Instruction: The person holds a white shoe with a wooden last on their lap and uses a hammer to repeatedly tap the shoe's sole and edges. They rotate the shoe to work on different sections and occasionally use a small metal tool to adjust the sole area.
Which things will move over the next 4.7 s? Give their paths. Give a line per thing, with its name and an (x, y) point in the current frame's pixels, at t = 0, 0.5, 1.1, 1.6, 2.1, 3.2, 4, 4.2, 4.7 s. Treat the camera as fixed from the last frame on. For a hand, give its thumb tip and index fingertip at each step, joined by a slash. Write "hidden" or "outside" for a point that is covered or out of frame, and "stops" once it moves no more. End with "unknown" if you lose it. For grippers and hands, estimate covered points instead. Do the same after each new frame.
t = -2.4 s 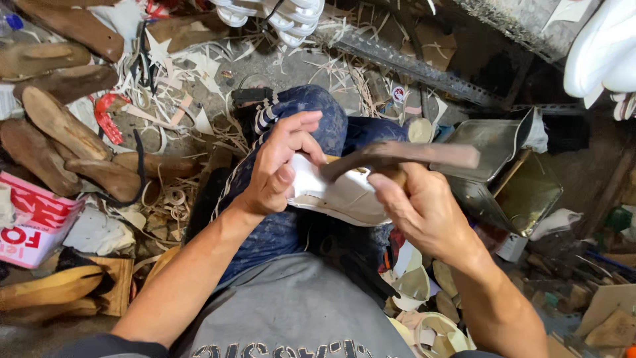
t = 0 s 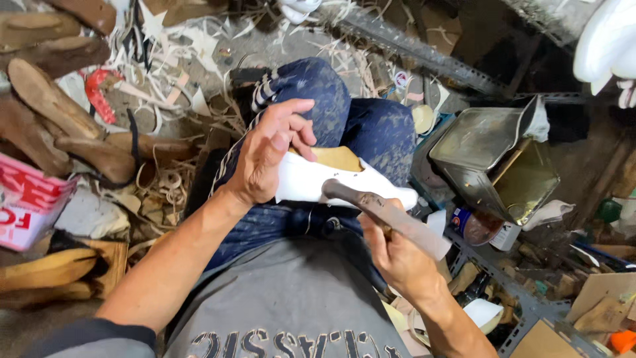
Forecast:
white shoe on a wooden last: (336, 180) (342, 180) (346, 213) (355, 154) (357, 153) (352, 155) (363, 177) (369, 176) (364, 156)
cobbler's hammer: (388, 217) (397, 225) (452, 245) (400, 212) (372, 213) hidden (547, 24) stops
metal pincers with black handles: (343, 235) (343, 235) (343, 235) (343, 235) (343, 235) (343, 235) (390, 252) (354, 219) (391, 178)
left hand: (283, 136)/(309, 105) (293, 141)/(313, 107) (329, 214)/(323, 179) (335, 136)/(321, 120) (328, 127)/(322, 116) (323, 193)/(301, 110) (353, 179)/(368, 116) (354, 183)/(368, 126) (355, 165)/(367, 116)
right hand: (387, 224)/(368, 211) (391, 227)/(382, 204) (428, 245)/(417, 240) (384, 205)/(388, 202) (349, 213)/(355, 222) outside (382, 257)/(359, 244) (353, 238)/(341, 222) (397, 204)/(382, 200)

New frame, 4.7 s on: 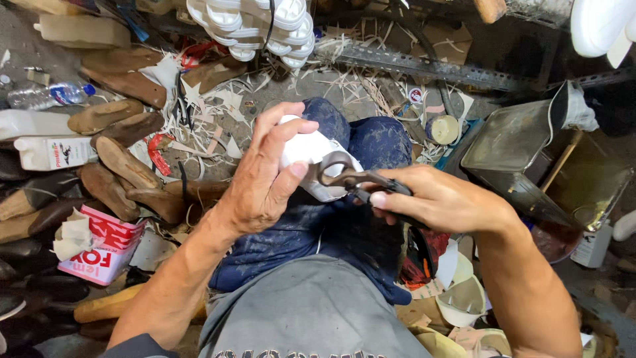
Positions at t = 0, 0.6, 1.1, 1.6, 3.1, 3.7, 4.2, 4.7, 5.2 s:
white shoe on a wooden last: (316, 159) (337, 179) (321, 181) (323, 179) (322, 184) (329, 168) (327, 155) (330, 164) (332, 166)
cobbler's hammer: (490, 10) hidden hidden hidden hidden outside outside (467, 199) (483, 178)
metal pincers with black handles: (360, 179) (381, 223) (360, 232) (364, 215) (337, 233) (361, 262) stops
left hand: (303, 167)/(317, 126) (333, 203)/(349, 159) (320, 201)/(335, 170) (316, 196)/(330, 164) (311, 200)/(321, 176) (342, 178)/(341, 140) (346, 170)/(337, 119) (353, 180)/(346, 131) (344, 178)/(341, 134)
right hand: (372, 204)/(365, 204) (448, 241)/(425, 224) (395, 252)/(380, 231) (384, 235)/(370, 211) (330, 240)/(333, 251) outside (472, 27)/(462, 35) (412, 204)/(418, 223) (439, 188)/(422, 191)

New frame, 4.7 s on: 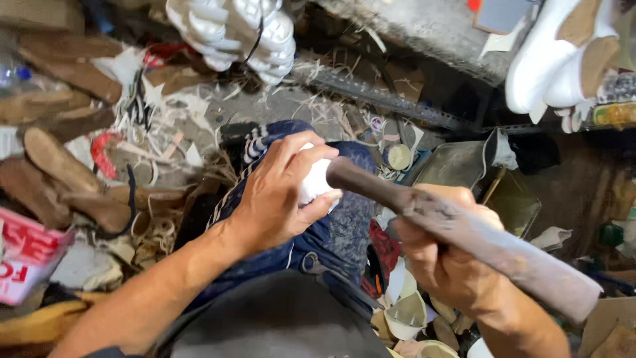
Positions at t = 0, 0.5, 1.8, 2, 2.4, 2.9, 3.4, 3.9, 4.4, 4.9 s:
white shoe on a wooden last: (316, 179) (317, 181) (333, 187) (330, 188) (327, 190) (322, 197) (348, 209) (333, 199) (349, 228) (321, 216)
cobbler's hammer: (447, 221) (454, 203) (384, 230) (384, 229) (355, 192) outside (460, 68) stops
metal pincers with black handles: (333, 278) (333, 278) (333, 278) (333, 278) (333, 278) (333, 278) (331, 275) (403, 313) (388, 301) (378, 265)
left hand: (336, 195)/(334, 150) (329, 193)/(328, 152) (324, 188)/(304, 156) (324, 185)/(302, 154) (319, 187)/(300, 154) (282, 214)/(264, 164) (315, 228)/(318, 170) (326, 160)/(311, 131) (366, 223)/(352, 178) (315, 159)/(317, 144)
right hand: (398, 223)/(399, 239) (415, 208)/(400, 210) (322, 216)/(332, 214) (337, 244)/(355, 230) (345, 194)/(347, 194) (427, 16)/outside (333, 283)/(347, 277) (389, 323)/(383, 315) (380, 309)/(364, 301) (379, 278)/(383, 279)

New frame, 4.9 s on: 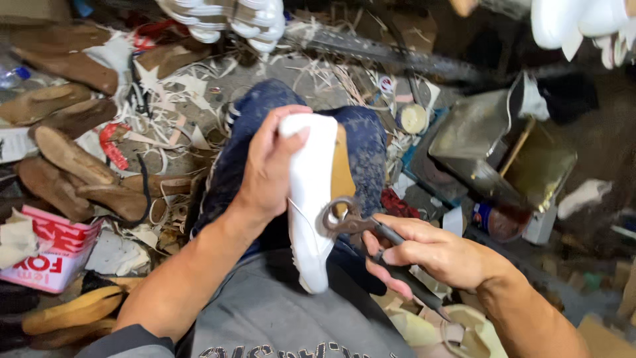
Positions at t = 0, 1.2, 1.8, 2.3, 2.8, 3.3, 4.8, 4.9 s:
white shoe on a wooden last: (316, 194) (297, 166) (300, 160) (312, 162) (307, 161) (311, 157) (302, 161) (307, 158)
cobbler's hammer: (463, 6) (463, 6) (455, 52) (350, 194) (347, 198) (355, 217) (411, 194) (388, 193)
metal pincers with black handles: (376, 244) (331, 233) stops
left hand: (303, 133)/(306, 116) (271, 166)/(249, 135) (274, 156)/(267, 136) (281, 157)/(269, 135) (277, 155)/(266, 134) (259, 143)/(268, 133) (283, 152)/(265, 132) (284, 153)/(267, 131)
right hand: (380, 257)/(385, 258) (414, 122)/(411, 110) (427, 77)/(428, 63) (335, 196)/(346, 198) (334, 202)/(339, 194) (316, 214)/(322, 203) (375, 196)/(374, 190) (364, 193)/(365, 192)

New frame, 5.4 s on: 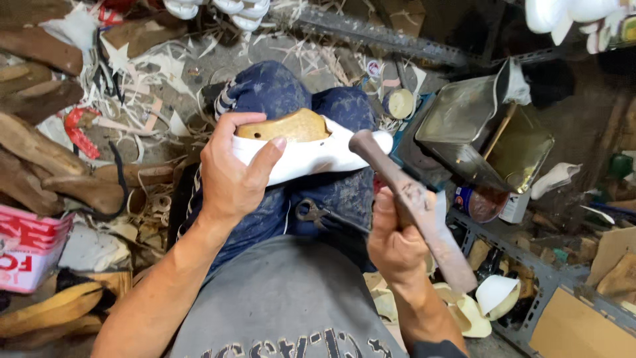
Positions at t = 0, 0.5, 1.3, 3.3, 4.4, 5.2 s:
white shoe on a wooden last: (306, 147) (308, 144) (302, 145) (303, 127) (324, 210) (317, 203)
cobbler's hammer: (409, 201) (393, 198) (420, 183) hidden hidden hidden
left hand: (283, 140)/(262, 117) (284, 139)/(263, 116) (272, 135)/(260, 116) (263, 102)/(324, 82) (330, 185)/(334, 161) (313, 206)/(325, 161)
right hand: (371, 197)/(363, 189) (361, 194)/(368, 188) (389, 185)/(381, 178) unknown

